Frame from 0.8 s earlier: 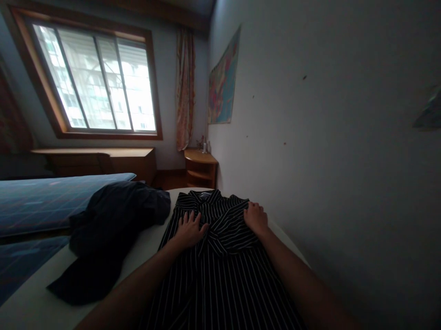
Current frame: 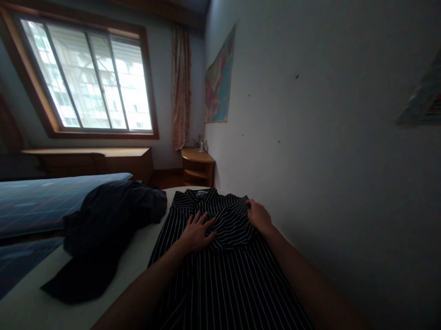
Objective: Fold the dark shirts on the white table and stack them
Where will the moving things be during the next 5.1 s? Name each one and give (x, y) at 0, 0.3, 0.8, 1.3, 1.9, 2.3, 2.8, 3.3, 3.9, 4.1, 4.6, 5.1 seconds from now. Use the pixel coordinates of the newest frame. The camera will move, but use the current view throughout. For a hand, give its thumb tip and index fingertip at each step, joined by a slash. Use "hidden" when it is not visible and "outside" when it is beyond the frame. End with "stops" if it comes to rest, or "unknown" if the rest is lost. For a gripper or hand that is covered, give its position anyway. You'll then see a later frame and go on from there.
black pinstriped shirt: (211, 252) (207, 253) (205, 252) (207, 249) (203, 248) (203, 246) stops
left hand: (216, 233)/(215, 218) (214, 228)/(214, 215) (211, 214)/(209, 208) (213, 203)/(211, 203) (206, 205)/(207, 199) (211, 212)/(209, 201) (212, 217)/(210, 206) (210, 216)/(209, 206) (208, 214)/(206, 204) (207, 213)/(207, 205) (210, 213)/(208, 202) (212, 219)/(206, 206)
right hand: (251, 209)/(246, 204) (233, 211)/(226, 206) (220, 242)/(216, 227) (235, 237)/(231, 236) (214, 256)/(208, 240) (218, 226)/(215, 226) (225, 199)/(225, 199) (224, 194)/(224, 195) (222, 191)/(222, 191) (223, 191)/(223, 190) (208, 196)/(210, 196) (207, 194)/(211, 195)

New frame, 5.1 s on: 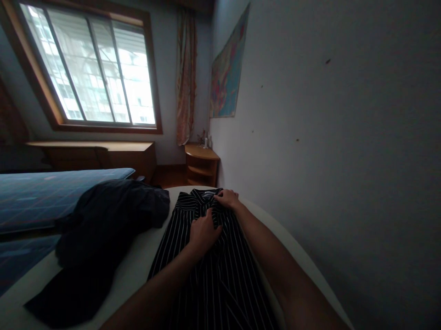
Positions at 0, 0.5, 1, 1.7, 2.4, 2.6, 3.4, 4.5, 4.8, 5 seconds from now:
black pinstriped shirt: (208, 253) (209, 254) (208, 253) (209, 253) (209, 252) (208, 256) (208, 262) (203, 269) (204, 272) (204, 276)
left hand: (219, 226)/(212, 211) (228, 221)/(227, 210) (215, 226)/(212, 210) (217, 229)/(217, 219) (213, 230)/(217, 225) (211, 221)/(214, 220) (200, 234)/(193, 220) (168, 326)/(169, 299) outside/(177, 319) outside
right hand: (213, 196)/(217, 197) (229, 181)/(227, 187) (217, 194)/(217, 190) (217, 205)/(219, 201) (217, 201)/(217, 192) (217, 212)/(217, 204) (213, 233)/(216, 219) (232, 288)/(241, 284) outside/(235, 324) outside

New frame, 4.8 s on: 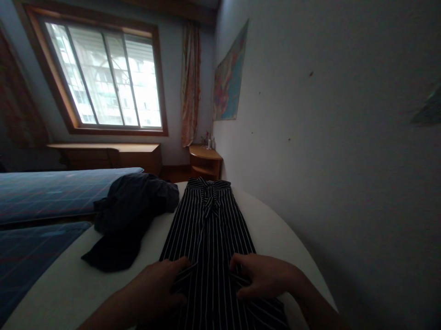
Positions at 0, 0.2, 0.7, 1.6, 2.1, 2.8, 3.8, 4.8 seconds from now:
left hand: (178, 299)/(191, 269) outside/(197, 289) outside outside outside (170, 240)/(171, 231) (180, 252)/(183, 251) outside
right hand: (244, 300)/(233, 273) outside/(223, 283) outside/(210, 306) outside outside outside outside outside

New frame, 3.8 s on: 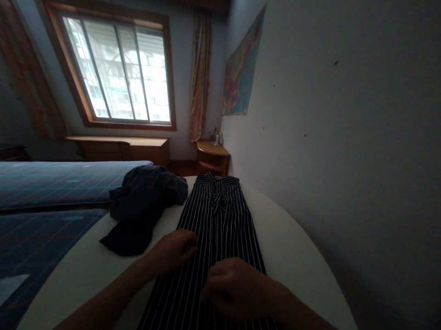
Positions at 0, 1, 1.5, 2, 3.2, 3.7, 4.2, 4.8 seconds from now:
left hand: (190, 242)/(193, 242) outside unknown
right hand: (207, 317)/(197, 317) outside outside (236, 329)/(229, 329) (228, 242)/(221, 242) (226, 241)/(221, 243) (227, 256)/(215, 252) (236, 291)/(231, 292)

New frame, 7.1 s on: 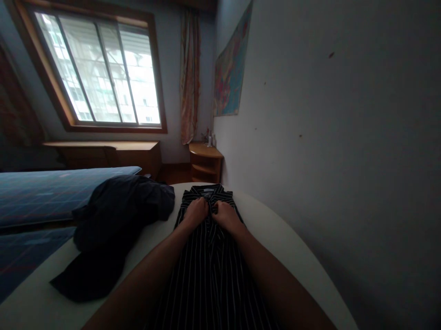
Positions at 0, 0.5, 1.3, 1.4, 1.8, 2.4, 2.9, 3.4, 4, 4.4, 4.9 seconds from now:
black pinstriped shirt: (211, 251) (210, 253) (210, 255) (211, 255) (211, 255) (210, 256) (211, 254) (212, 254) (211, 258) (210, 262) (210, 258)
left hand: (206, 204)/(205, 206) (216, 206)/(213, 209) (217, 215)/(211, 208) (215, 214)/(212, 212) (214, 215)/(213, 210) (211, 231)/(213, 226) (214, 211)/(211, 202) (213, 208)/(215, 201) (206, 233)/(216, 223) (201, 247)/(209, 251) (204, 245)/(220, 234)
right hand: (215, 213)/(215, 207) (221, 214)/(219, 209) (223, 239)/(219, 226) (222, 233)/(220, 229) (216, 230)/(213, 225) (221, 231)/(216, 229) (215, 249)/(213, 233) (217, 243)/(216, 231) (222, 313)/(202, 280) (219, 298)/(209, 295) (225, 292)/(209, 292)

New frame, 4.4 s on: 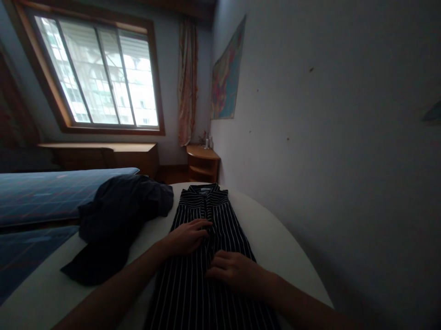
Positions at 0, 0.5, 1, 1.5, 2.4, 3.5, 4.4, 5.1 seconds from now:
black pinstriped shirt: (207, 250) (207, 247) (209, 243) (209, 241) (208, 246) (206, 247) (204, 250) (203, 252)
left hand: (199, 238)/(206, 242) (202, 237)/(216, 227) (211, 240)/(219, 226) (212, 243)/(220, 225) unknown
right hand: (214, 279)/(206, 278) (220, 273)/(206, 274) (230, 195)/(229, 193) (227, 190)/(225, 189) (212, 199)/(214, 196) (203, 230)/(208, 217) (206, 295)/(201, 265) unknown

